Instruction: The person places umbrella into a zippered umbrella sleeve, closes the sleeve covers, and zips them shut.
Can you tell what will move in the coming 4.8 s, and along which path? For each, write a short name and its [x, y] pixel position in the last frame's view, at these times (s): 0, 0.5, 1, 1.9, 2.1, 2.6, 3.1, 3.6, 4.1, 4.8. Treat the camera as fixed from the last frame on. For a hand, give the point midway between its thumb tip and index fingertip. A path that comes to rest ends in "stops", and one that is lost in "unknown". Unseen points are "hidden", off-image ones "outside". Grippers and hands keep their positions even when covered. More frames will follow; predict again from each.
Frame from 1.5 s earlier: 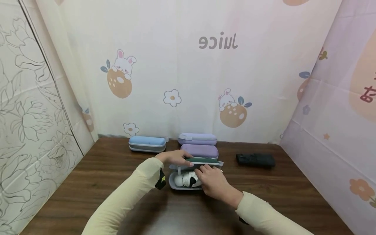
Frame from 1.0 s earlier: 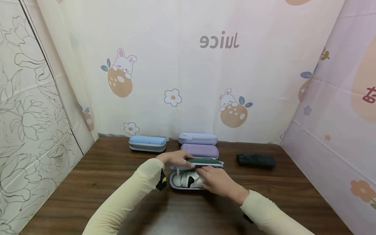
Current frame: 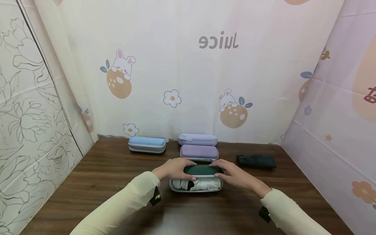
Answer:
left hand: [202, 173] [201, 178] [199, 183] [191, 168] [191, 170] [190, 171] [188, 172] [180, 171] [175, 174] [172, 177]
right hand: [218, 171] [219, 178] [220, 181] [220, 182] [217, 181] [209, 182] [206, 182] stops

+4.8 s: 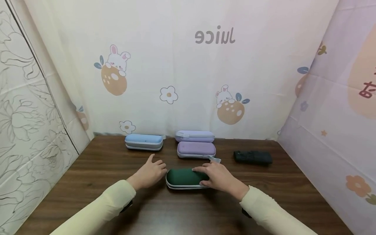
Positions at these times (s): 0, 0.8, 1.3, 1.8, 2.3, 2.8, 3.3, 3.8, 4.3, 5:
dark green zippered umbrella case: [192, 179] [191, 179] [192, 178] [196, 184] [195, 185] [190, 192] [185, 193] [180, 193] [184, 185] [189, 179]
left hand: [169, 174] [169, 175] [169, 182] [174, 176] [176, 173] [177, 172] [179, 174] [179, 176] [173, 177] [167, 177]
right hand: [202, 179] [196, 178] [196, 176] [200, 174] [199, 179] [196, 189] [193, 189] [190, 187] [196, 181] [201, 179]

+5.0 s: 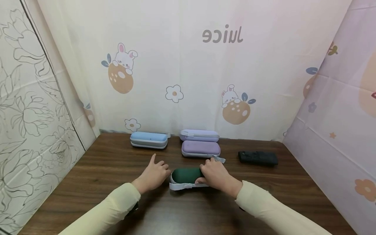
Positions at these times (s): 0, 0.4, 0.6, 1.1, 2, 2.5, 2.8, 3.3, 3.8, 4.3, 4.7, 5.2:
dark green zippered umbrella case: [193, 178] [195, 175] [195, 176] [196, 175] [198, 176] [199, 174] [200, 166] [201, 162] stops
left hand: [172, 175] [171, 177] [171, 178] [173, 183] [180, 178] [183, 173] [186, 164] [188, 160] [186, 159] [165, 139] [156, 137] [155, 137]
right hand: [206, 179] [207, 176] [208, 175] [207, 175] [219, 176] [224, 174] [224, 166] [224, 162] [225, 163] [233, 156] [252, 149] [265, 157]

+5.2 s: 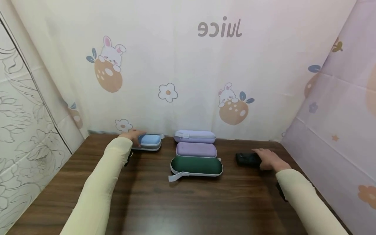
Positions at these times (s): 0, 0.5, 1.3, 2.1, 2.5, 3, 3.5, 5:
light blue zippered umbrella case: [142, 142] [141, 144] [142, 148] [181, 181] [190, 192] stops
black folded umbrella: [256, 159] [256, 159] [256, 160] [256, 159] [257, 160] [256, 161] [258, 163] [233, 199]
left hand: [148, 140] [147, 143] [151, 140] [192, 168] [201, 181] stops
right hand: [264, 159] [266, 160] [267, 160] [267, 161] [263, 162] [262, 163] [263, 166] [237, 202]

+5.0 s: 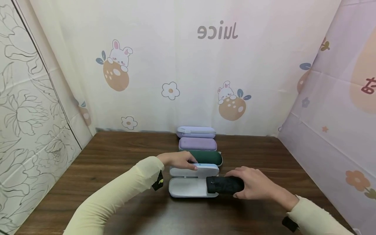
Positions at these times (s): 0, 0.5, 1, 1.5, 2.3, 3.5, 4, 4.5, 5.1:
light blue zippered umbrella case: [194, 181] [195, 182] [195, 182] [195, 182] [195, 184] [196, 188] stops
black folded umbrella: [231, 185] [203, 187] [196, 188] [195, 190] [196, 189] hidden hidden hidden hidden
left hand: [204, 170] [205, 170] [205, 170] [205, 169] [206, 174] [187, 189] [188, 184] [194, 177] [191, 178]
right hand: [235, 188] [209, 189] [200, 189] [200, 192] [216, 172] [214, 190] [212, 193] [212, 194] [205, 194]

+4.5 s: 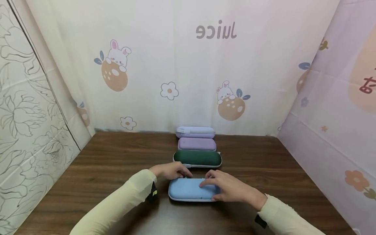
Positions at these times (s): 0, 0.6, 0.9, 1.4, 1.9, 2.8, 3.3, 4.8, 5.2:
light blue zippered umbrella case: [194, 189] [194, 189] [194, 189] [194, 189] [194, 189] [193, 188] [194, 190] [193, 200] [186, 202]
left hand: [193, 178] [190, 179] [188, 179] [187, 178] [178, 178] [169, 184] [170, 180] [179, 176] [181, 182]
right hand: [211, 195] [204, 195] [196, 194] [197, 194] [196, 194] [195, 190] [200, 186] [197, 195] [193, 198]

